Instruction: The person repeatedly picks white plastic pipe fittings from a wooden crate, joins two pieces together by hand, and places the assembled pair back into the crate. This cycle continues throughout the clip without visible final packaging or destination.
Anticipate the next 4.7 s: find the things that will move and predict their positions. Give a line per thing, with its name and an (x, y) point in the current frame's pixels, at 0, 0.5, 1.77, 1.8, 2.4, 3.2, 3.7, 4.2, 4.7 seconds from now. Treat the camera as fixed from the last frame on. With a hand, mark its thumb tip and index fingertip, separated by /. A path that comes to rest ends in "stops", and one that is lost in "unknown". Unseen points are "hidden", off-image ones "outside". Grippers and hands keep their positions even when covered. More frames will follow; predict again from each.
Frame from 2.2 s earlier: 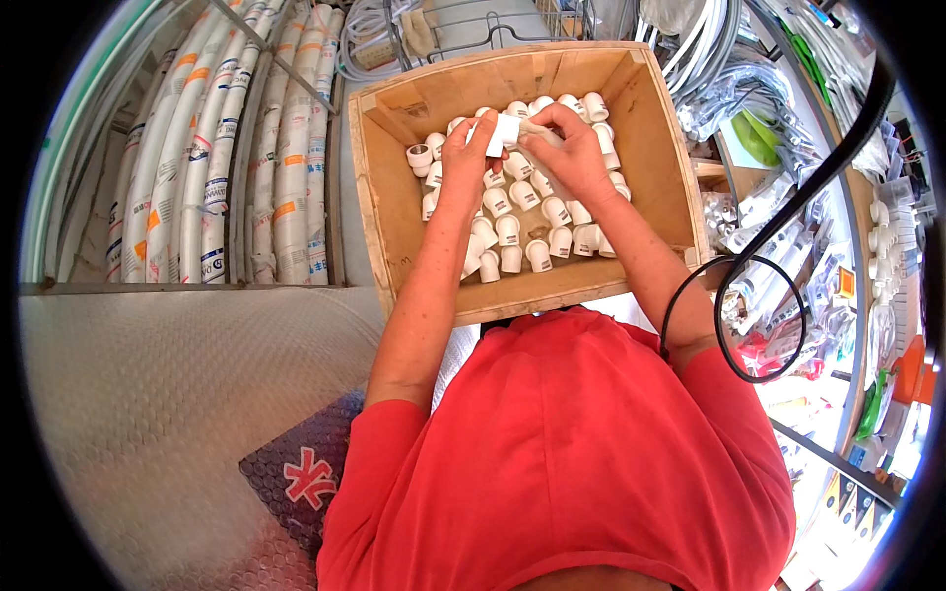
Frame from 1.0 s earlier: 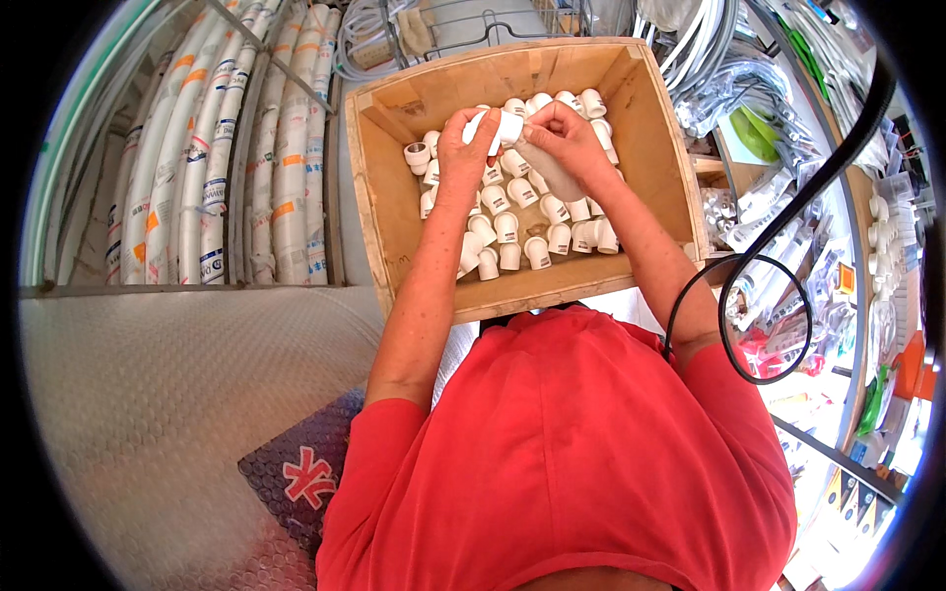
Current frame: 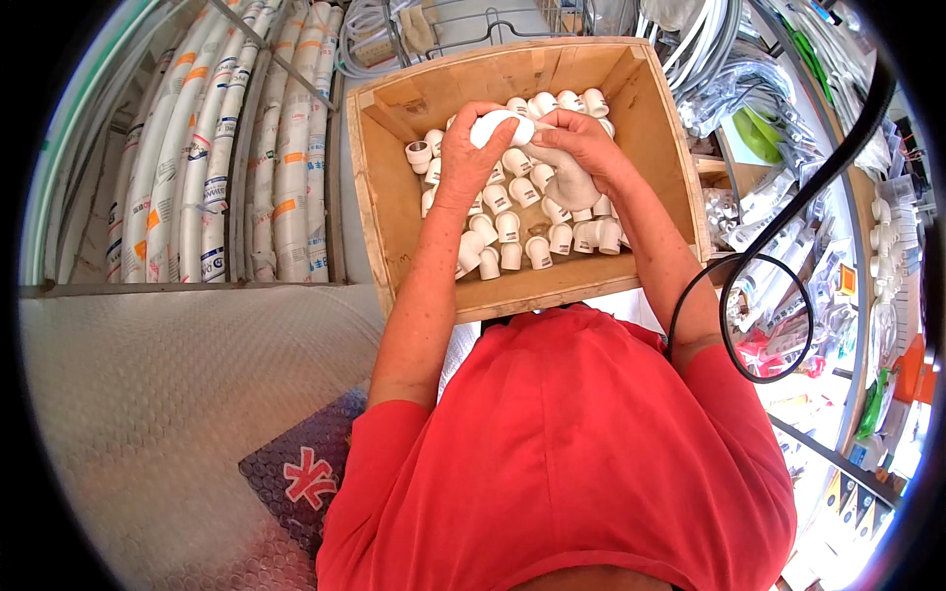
white plastic elbow pipe fitting: (500, 126) (498, 122) (504, 121) (503, 121) (503, 113) (519, 115) (504, 116) (508, 139) (506, 115)
beige wiping cloth: (565, 173) (560, 172) (546, 139) (546, 138) (584, 127) (561, 157) (554, 163) (524, 114) (558, 154)
left hand: (509, 119)/(500, 112) (504, 114)/(498, 112) (499, 119)/(502, 124) (498, 118)/(502, 124) (504, 119)/(497, 107) (510, 123)/(517, 112) (517, 132)/(489, 108) (524, 152)/(503, 126) (508, 119)/(499, 113)
right hand: (536, 135)/(536, 134) (534, 131)/(532, 126) (537, 131)/(540, 117) (537, 133)/(542, 116) (575, 98)/(578, 88) (553, 108)/(537, 117) (539, 129)/(532, 140) (544, 134)/(530, 109) (541, 133)/(532, 128)

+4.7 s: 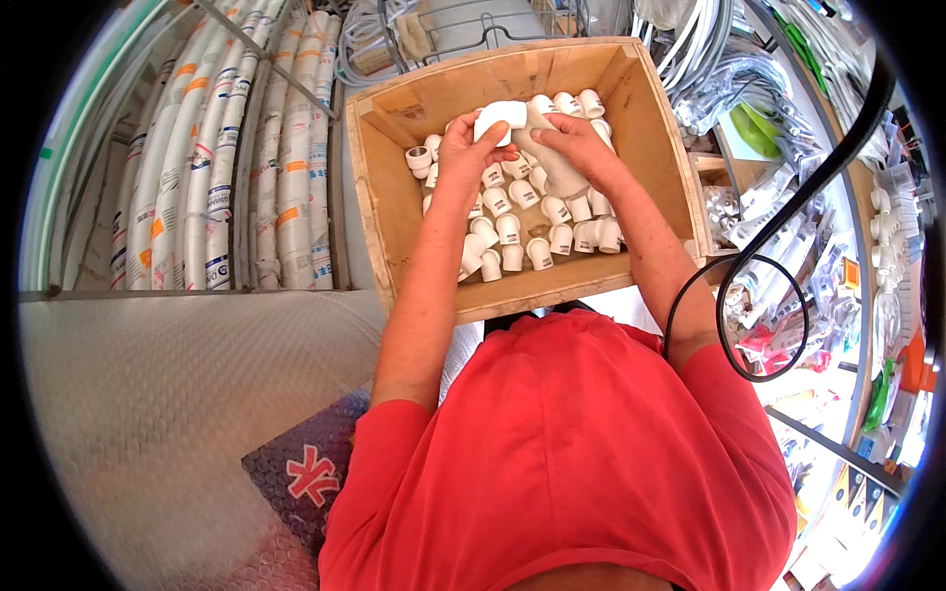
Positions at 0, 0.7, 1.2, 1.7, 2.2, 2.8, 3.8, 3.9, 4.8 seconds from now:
white plastic elbow pipe fitting: (500, 118) (503, 141) (496, 115) (484, 126) (525, 142) (512, 122) (511, 121) (507, 119) (516, 148)
beige wiping cloth: (553, 155) (517, 114) (548, 150) (534, 142) (533, 117) (559, 163) (552, 149) (549, 148) (535, 126)
left hand: (502, 123)/(493, 116) (521, 152)/(498, 129) (493, 121)/(492, 116) (498, 139)/(475, 116) (525, 151)/(520, 130) (511, 140)/(504, 112) (503, 118)/(511, 121) (501, 119)/(503, 118) (521, 168)/(513, 133)
right hand: (535, 135)/(527, 130) (539, 134)/(523, 112) (535, 133)/(524, 129) (529, 138)/(524, 121) (546, 130)/(535, 111) (538, 132)/(530, 139) (529, 123)/(531, 119) (526, 124)/(527, 125) (546, 137)/(537, 118)

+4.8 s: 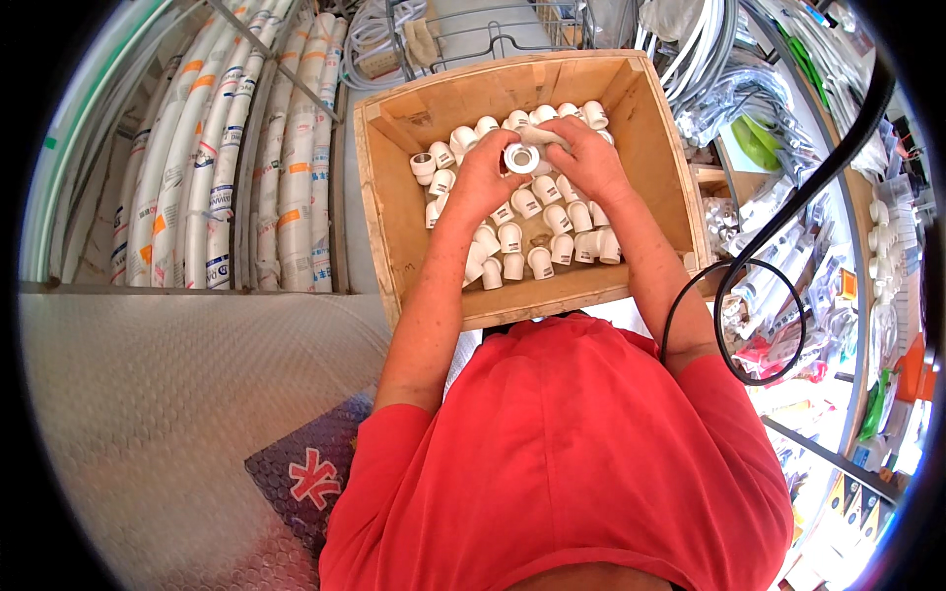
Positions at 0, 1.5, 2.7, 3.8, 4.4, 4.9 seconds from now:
white plastic elbow pipe fitting: (522, 158) (525, 167) (504, 152) (484, 133) (505, 145) (501, 142)
beige wiping cloth: (541, 137) (559, 148) (533, 140) (545, 160) (528, 126) (553, 118)
left hand: (526, 178)/(518, 144) (528, 186)/(521, 153) (521, 170)/(502, 142) (501, 143)/(479, 128) (514, 152)/(498, 131) (507, 142)/(499, 122)
right hand: (551, 148)/(543, 130) (555, 153)/(544, 139) (543, 152)/(532, 129) (534, 148)/(526, 143) (550, 147)/(536, 122) (563, 138)/(551, 109)

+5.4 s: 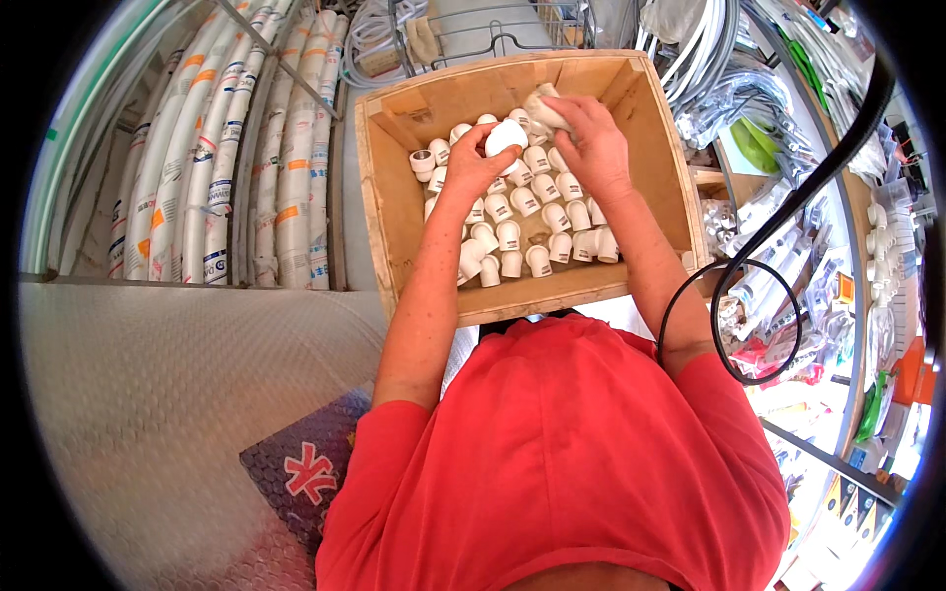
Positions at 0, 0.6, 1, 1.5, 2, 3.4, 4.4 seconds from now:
white plastic elbow pipe fitting: (506, 140) (496, 143) (487, 131) (488, 127) (511, 139) (505, 128) (502, 126)
beige wiping cloth: (545, 108) (517, 124) (512, 133) (535, 127) (554, 146) (566, 119) (551, 126)
left hand: (520, 150)/(505, 128) (498, 133)/(495, 126) (479, 124)/(486, 125) (480, 124)/(485, 120) (519, 153)/(518, 120) (514, 145)/(495, 122) (507, 138)/(489, 120)
right hand: (560, 134)/(547, 105) (542, 147)/(523, 120) (538, 155)/(517, 128) (558, 143)/(545, 116) (548, 128)/(539, 113) (566, 125)/(567, 100) (552, 132)/(554, 107)

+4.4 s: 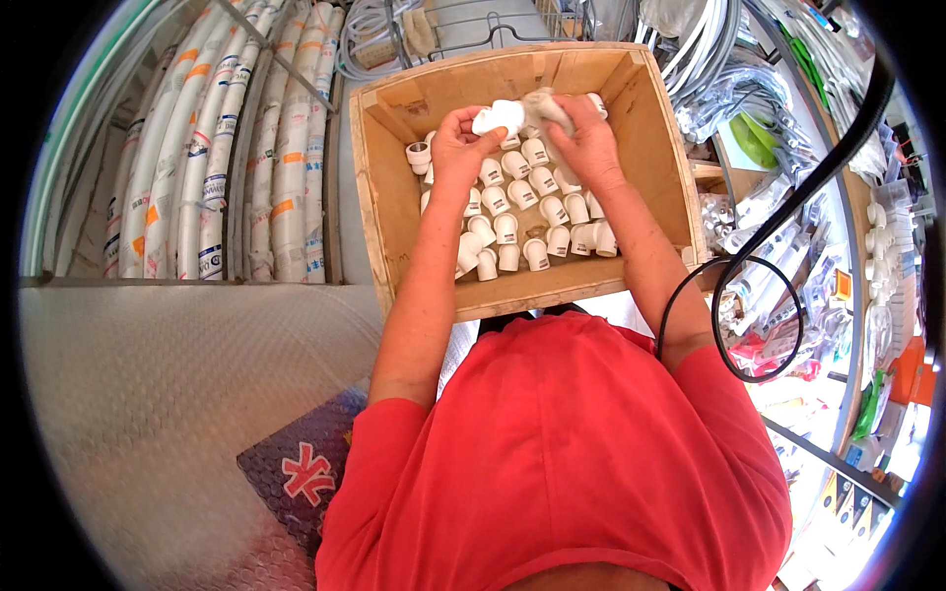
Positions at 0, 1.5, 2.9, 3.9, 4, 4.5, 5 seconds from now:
white plastic elbow pipe fitting: (500, 118) (540, 134) (805, 127) (879, 183) (876, 184) stops
beige wiping cloth: (548, 118) (551, 122) (630, 150) (537, 159) (532, 163) stops
left hand: (504, 130)/(486, 113) (521, 147)/(530, 126) (623, 144)/(615, 124) (527, 150)/(519, 136) (522, 150)/(514, 139) stops
right hand: (550, 125)/(552, 99) (545, 124)/(546, 100) (717, 131)/(712, 107) (871, 189)/(878, 187) (870, 189)/(877, 187) (873, 196)/(880, 189) (876, 204)/(882, 195)

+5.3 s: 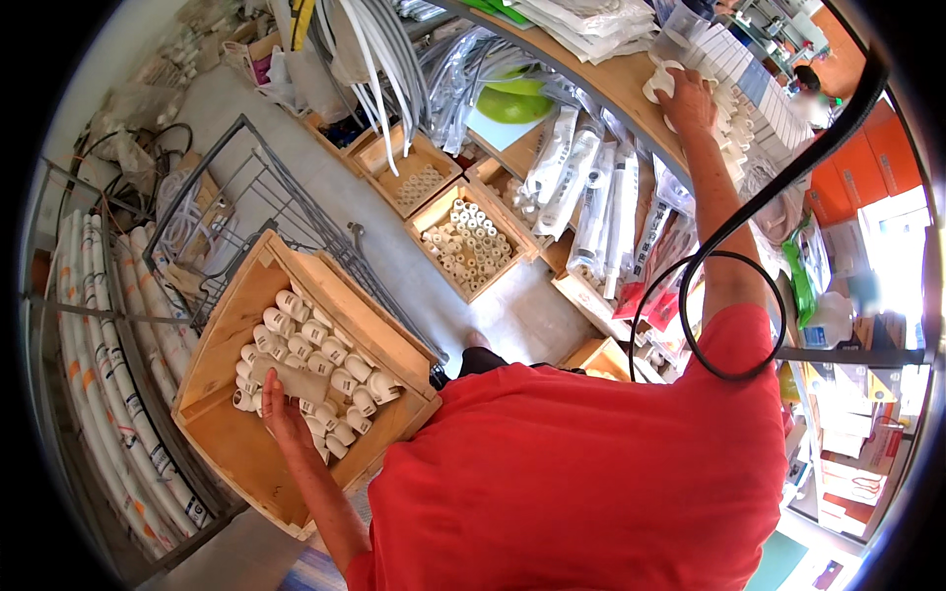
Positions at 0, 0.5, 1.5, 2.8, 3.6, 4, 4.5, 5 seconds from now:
beige wiping cloth: (293, 380) (317, 365) (269, 329) (301, 315) (285, 323) (302, 338) (295, 339) (272, 352)
white plastic elbow pipe fitting: hidden hidden hidden (373, 383) (322, 354) (283, 359) (278, 358) (276, 367)
left hand: (277, 383)/(271, 370) (305, 371)/(297, 351) (244, 382)/(241, 371) (375, 386)/(366, 365) (320, 360)/(313, 343) (285, 369)/(276, 350) (277, 374)/(269, 350) (273, 368)/(265, 349)
right hand: (662, 91)/(671, 72) (383, 257)/(372, 233) (265, 337)/(264, 303) (285, 303)/(277, 274) (271, 320)/(267, 293) (294, 335)/(289, 318) (292, 335)/(280, 315) (276, 357)/(260, 340)

